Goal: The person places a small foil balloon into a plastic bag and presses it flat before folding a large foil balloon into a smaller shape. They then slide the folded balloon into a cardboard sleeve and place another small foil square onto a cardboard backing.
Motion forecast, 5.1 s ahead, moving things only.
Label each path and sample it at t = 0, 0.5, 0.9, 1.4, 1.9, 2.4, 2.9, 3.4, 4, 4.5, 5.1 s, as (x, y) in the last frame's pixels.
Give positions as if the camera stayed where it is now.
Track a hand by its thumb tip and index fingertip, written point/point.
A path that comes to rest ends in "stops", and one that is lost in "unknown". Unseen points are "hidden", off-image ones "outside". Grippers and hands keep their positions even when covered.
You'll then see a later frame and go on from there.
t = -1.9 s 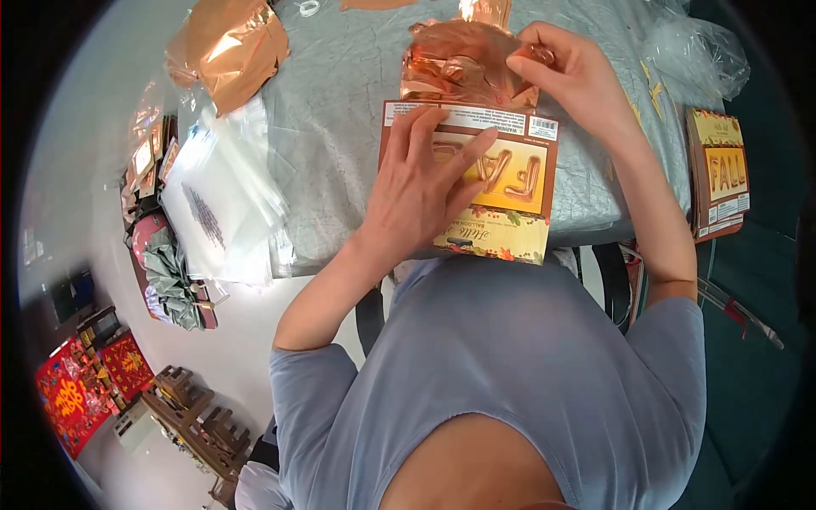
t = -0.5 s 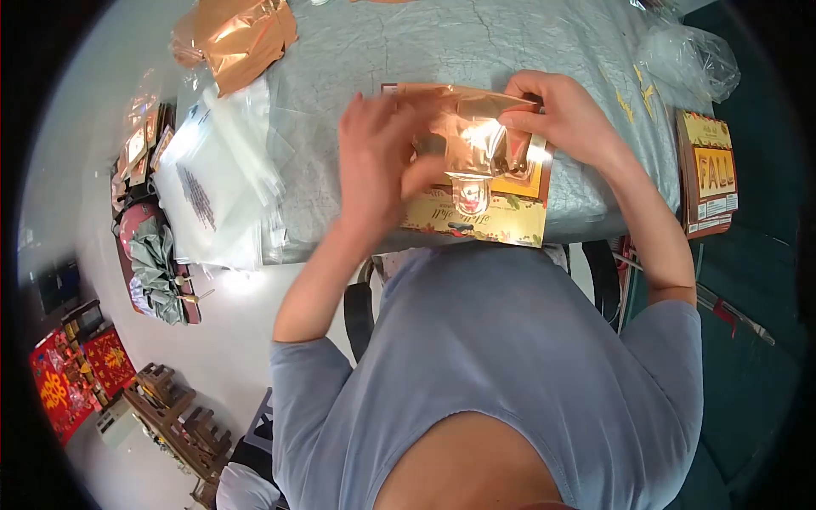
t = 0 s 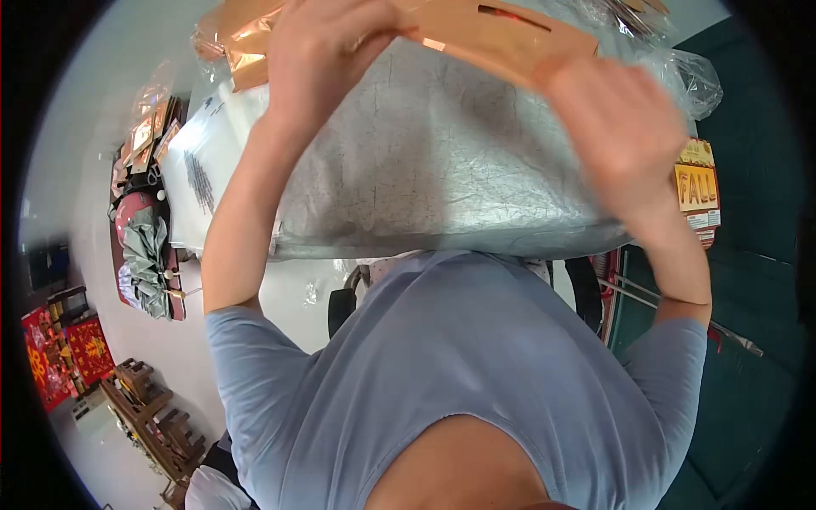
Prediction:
copper foil balloon: (478, 32) (447, 131) (448, 135) (444, 139) (446, 143) (446, 145) (445, 145) (443, 146) (445, 145) (435, 147) (438, 149)
cardboard backing card printed FALL: (478, 34) (459, 134) (451, 138) (451, 138) (451, 138) (451, 142) (457, 143) (453, 148) stops
left hand: (390, 48)/(394, 24) (370, 134)/(386, 98) (435, 183)/(408, 120) (439, 188)/(409, 123) (444, 193)/(412, 110) (445, 198)/(412, 109) (443, 200)/(408, 111) (442, 198)/(412, 112) (441, 205)/(410, 115) (430, 210)/(374, 116) (459, 166)/(450, 107)
right hand: (552, 94)/(551, 81) (452, 203)/(447, 192) (461, 211)/(460, 185) (507, 130)/(518, 137) (503, 142)/(518, 150) (511, 137)/(519, 138) (517, 128)/(527, 134) (514, 132)/(514, 138) (498, 128)/(494, 100) (490, 133)/(460, 103) (490, 135)/(462, 104)

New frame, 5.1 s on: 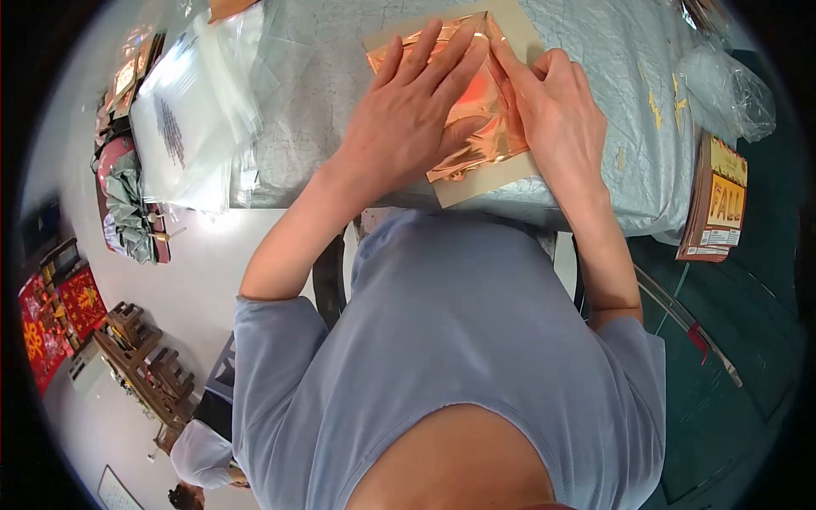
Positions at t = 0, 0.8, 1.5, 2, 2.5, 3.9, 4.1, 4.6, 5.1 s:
copper foil balloon: (458, 96) (463, 96) (470, 108) (470, 111) (467, 107) (470, 104) (469, 105) (465, 105) (465, 113)
left hand: (482, 121)/(482, 47) (467, 110)/(482, 51) (469, 111)/(484, 53) (464, 110)/(484, 61) (461, 110)/(476, 49) (462, 106)/(482, 52) (465, 106)/(483, 50) (467, 112)/(479, 51) (465, 113)/(475, 52)
right hand: (525, 89)/(496, 46) (526, 185)/(506, 163) (524, 185)/(502, 164) (476, 195)/(468, 174) (472, 193)/(461, 174) (740, 135)/(741, 117) (755, 102)/(754, 90) (571, 168)/(559, 159) (497, 208)/(470, 199)

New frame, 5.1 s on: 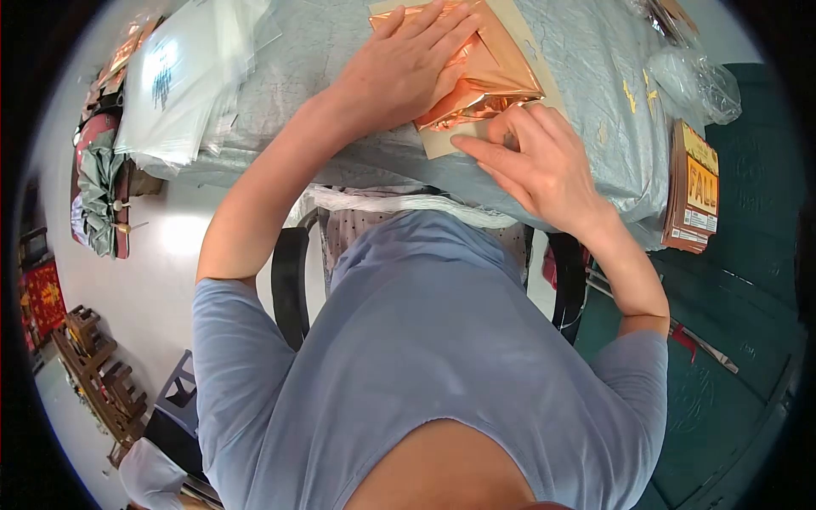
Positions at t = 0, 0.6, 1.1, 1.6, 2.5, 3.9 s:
right hand: (487, 161)/(462, 141) (485, 156)/(452, 131) (477, 150)/(453, 123) (466, 127)/(454, 105) (476, 153)/(467, 118) (507, 124)/(495, 105)

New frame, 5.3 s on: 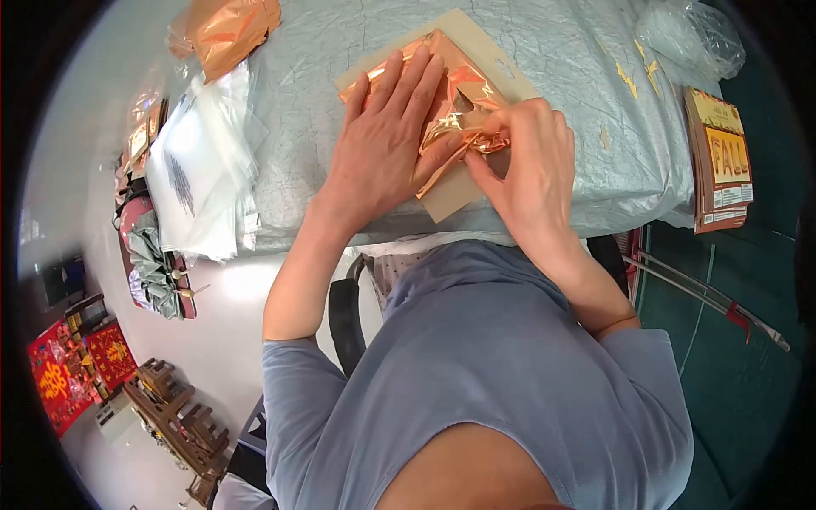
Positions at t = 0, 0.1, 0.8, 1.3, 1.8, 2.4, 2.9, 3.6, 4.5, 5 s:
cardboard backing card printed FALL: (447, 111) (447, 111) (447, 111) (447, 111) (447, 111) (447, 111) (447, 111) (461, 102) (529, 66) (540, 62)
right hand: (478, 155)/(483, 121) (479, 155)/(487, 114) (500, 150)/(497, 135) (533, 170)/(517, 140) (492, 207)/(469, 103) (456, 126)/(432, 44) (480, 54)/(462, 23) (473, 35)/(478, 35) (521, 20)/outside (532, 21)/outside

